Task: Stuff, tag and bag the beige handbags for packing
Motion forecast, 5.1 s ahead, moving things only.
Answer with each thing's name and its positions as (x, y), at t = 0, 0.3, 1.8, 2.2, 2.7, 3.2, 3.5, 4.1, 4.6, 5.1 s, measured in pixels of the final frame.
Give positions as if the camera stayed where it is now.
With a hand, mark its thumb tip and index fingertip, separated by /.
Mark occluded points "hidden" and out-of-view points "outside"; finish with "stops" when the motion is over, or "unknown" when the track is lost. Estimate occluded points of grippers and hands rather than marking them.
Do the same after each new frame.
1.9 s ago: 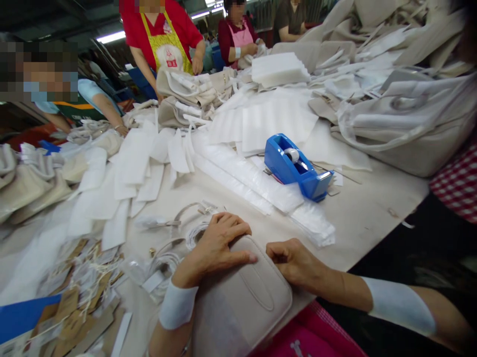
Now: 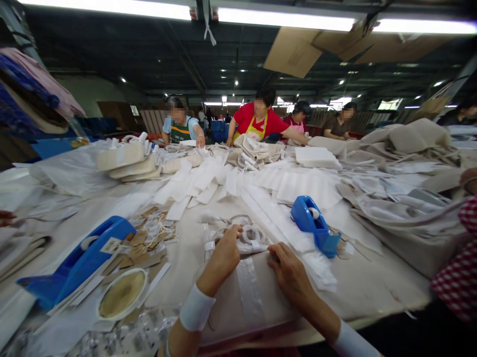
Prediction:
left hand: (230, 250)/(242, 234) (253, 284)/(265, 269) (253, 298)/(263, 273) (250, 298)/(263, 272) (249, 299)/(263, 272) (253, 297)/(264, 272) (255, 298)/(263, 273) (255, 296)/(263, 272) (251, 299)/(264, 272) (249, 298)/(263, 272)

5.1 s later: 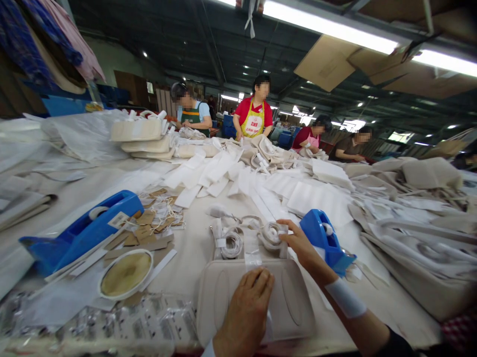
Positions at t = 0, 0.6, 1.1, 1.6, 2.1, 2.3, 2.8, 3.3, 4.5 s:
beige handbag with coiled straps: (254, 295) (254, 294) (253, 295) (252, 293) (250, 286) (243, 288) (229, 283) (221, 274) (222, 279)
left hand: (258, 302)/(276, 279) (258, 303)/(276, 279) (258, 302)/(275, 277) (260, 297)/(275, 281) (265, 298)/(268, 296) (273, 303)/(271, 299) (195, 310)/(198, 286) (210, 296)/(210, 270) (205, 316)/(211, 312)
right hand: (281, 236)/(277, 224) (282, 230)/(277, 223) (277, 232)/(271, 226) (227, 237)/(212, 235) (209, 262)/(205, 265) (215, 258)/(209, 265) (208, 276)/(201, 272) (210, 266)/(207, 273) (219, 260)/(214, 272)

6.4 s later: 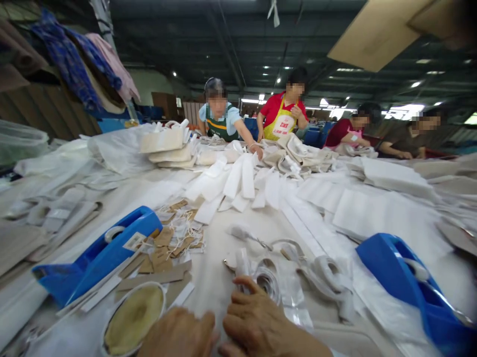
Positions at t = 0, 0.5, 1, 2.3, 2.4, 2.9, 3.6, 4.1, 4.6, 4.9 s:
beige handbag with coiled straps: (291, 332) hidden hidden (286, 348) outside (273, 311) outside outside outside outside
white foam strip: (248, 177) (248, 177) (268, 156) (229, 331) outside (235, 302) (233, 346) (235, 326) (237, 325) (241, 315)

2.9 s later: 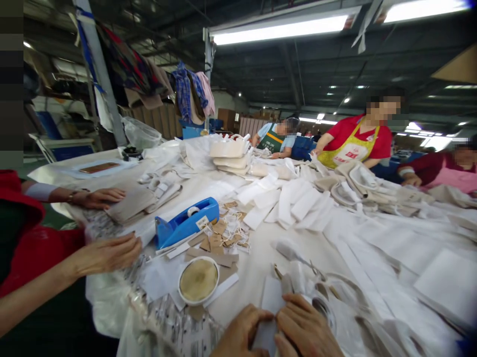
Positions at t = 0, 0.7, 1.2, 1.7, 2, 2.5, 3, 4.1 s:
beige handbag with coiled straps: (328, 332) outside outside outside outside outside outside outside
white foam strip: (268, 312) (267, 350) (271, 332) (274, 332) (277, 326) (271, 327) (270, 321) hidden
left hand: outside/(274, 324) outside outside outside outside/(275, 350) outside/(274, 353) outside (289, 339)/(276, 297)
right hand: (280, 331)/(283, 344) (286, 335)/(281, 346) (289, 329)/(285, 342) (296, 344)/(284, 342) (303, 342)/(289, 346) (280, 338)/(272, 345) (279, 344)/outside (299, 321)/(291, 321)

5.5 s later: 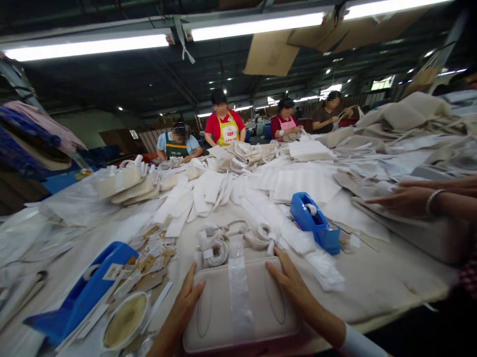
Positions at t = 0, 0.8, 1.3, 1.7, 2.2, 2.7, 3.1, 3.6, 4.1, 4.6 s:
beige handbag with coiled straps: (238, 297) (243, 295) (249, 275) (248, 288) (244, 292) stops
left hand: (203, 275)/(196, 262) (216, 255)/(213, 238) (261, 232)/(271, 229) (259, 236)/(271, 231) (250, 232)/(256, 227) (251, 232)/(252, 229) (253, 231)/(252, 229) (253, 232)/(253, 226) stops
right hand: (272, 261)/(273, 247) (224, 301)/(223, 292) (240, 300)/(242, 308) (278, 240)/(281, 232) (255, 232)/(256, 225) (257, 237)/(252, 228) (257, 241)/(253, 229) (258, 242)/(254, 228) stops

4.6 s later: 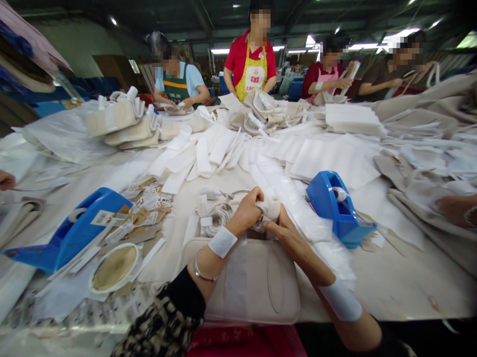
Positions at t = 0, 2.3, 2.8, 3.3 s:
beige handbag with coiled straps: (240, 273) (236, 256) (233, 241) (200, 157)
left hand: (261, 211)/(263, 204) (201, 219)/(194, 230) (200, 212)/(203, 218) (163, 144)/(166, 155)
right hand: (264, 221)/(265, 206) (267, 224)/(272, 228) (260, 207)/(264, 216) (228, 143)/(232, 151)

